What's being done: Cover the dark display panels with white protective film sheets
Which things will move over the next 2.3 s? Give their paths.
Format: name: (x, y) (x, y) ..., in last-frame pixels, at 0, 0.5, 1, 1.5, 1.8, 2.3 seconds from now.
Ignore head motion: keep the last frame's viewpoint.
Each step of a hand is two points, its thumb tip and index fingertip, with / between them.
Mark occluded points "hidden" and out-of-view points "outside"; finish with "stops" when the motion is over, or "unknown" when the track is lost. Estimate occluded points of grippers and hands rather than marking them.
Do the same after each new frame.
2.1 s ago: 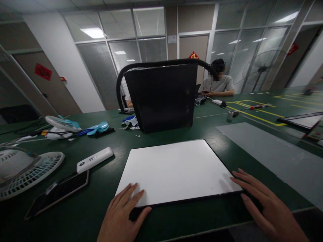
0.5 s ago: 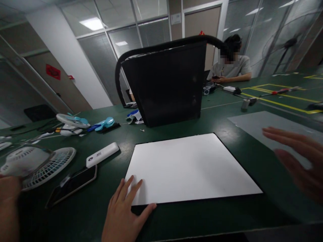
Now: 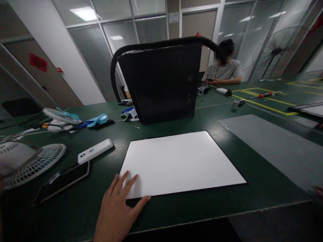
glossy clear film sheet: (250, 154) (222, 159) (176, 163) stops
left hand: (144, 194)/(136, 176) (142, 191)/(118, 168) (143, 194)/(135, 179) stops

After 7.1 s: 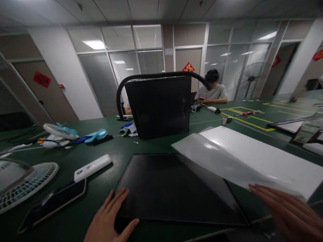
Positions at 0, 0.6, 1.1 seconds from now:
dark display panel: (174, 187) (174, 187) (179, 183)
grey film sheet: (230, 165) (179, 181) (178, 179)
left hand: (133, 216)/(127, 192) (137, 210)/(128, 190) (137, 214)/(128, 197)
right hand: (267, 208)/(252, 192) (233, 216)/(222, 204) (249, 228)/(244, 207)

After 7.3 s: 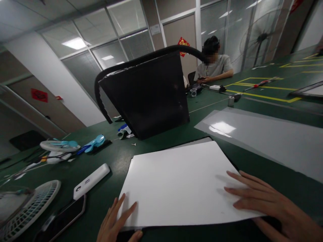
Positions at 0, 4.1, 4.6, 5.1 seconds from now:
opaque white sheet: (182, 185) (173, 179) stops
frosted translucent film sheet: (273, 139) (169, 216) (175, 206) (174, 189)
left hand: (131, 228)/(135, 205) (107, 206)/(96, 196) unknown
right hand: (253, 215)/(234, 205) (257, 200)/(243, 185) (255, 203)/(249, 187) (236, 204)/(235, 184)

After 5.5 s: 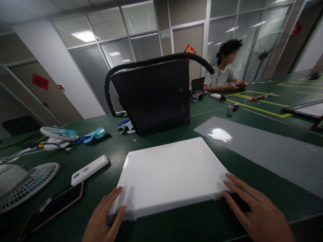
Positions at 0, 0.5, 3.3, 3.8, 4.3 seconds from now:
glossy clear film sheet: (262, 150) (262, 150) hidden hidden (201, 168)
left hand: (123, 207)/(122, 189) (130, 212)/(131, 192) (132, 211)/(130, 192) (132, 212)/(130, 192) (129, 209)/(110, 184)
right hand: (227, 198)/(224, 183) (225, 198)/(224, 175) unknown

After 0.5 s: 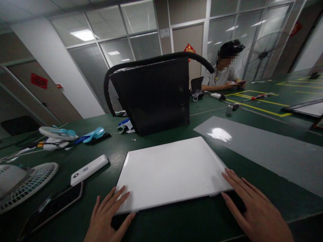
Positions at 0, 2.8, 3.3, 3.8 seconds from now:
glossy clear film sheet: (261, 150) hidden hidden (201, 167)
left hand: (130, 212)/(130, 192) (132, 211)/(130, 192) (132, 212)/(130, 192) (129, 209)/(109, 184)

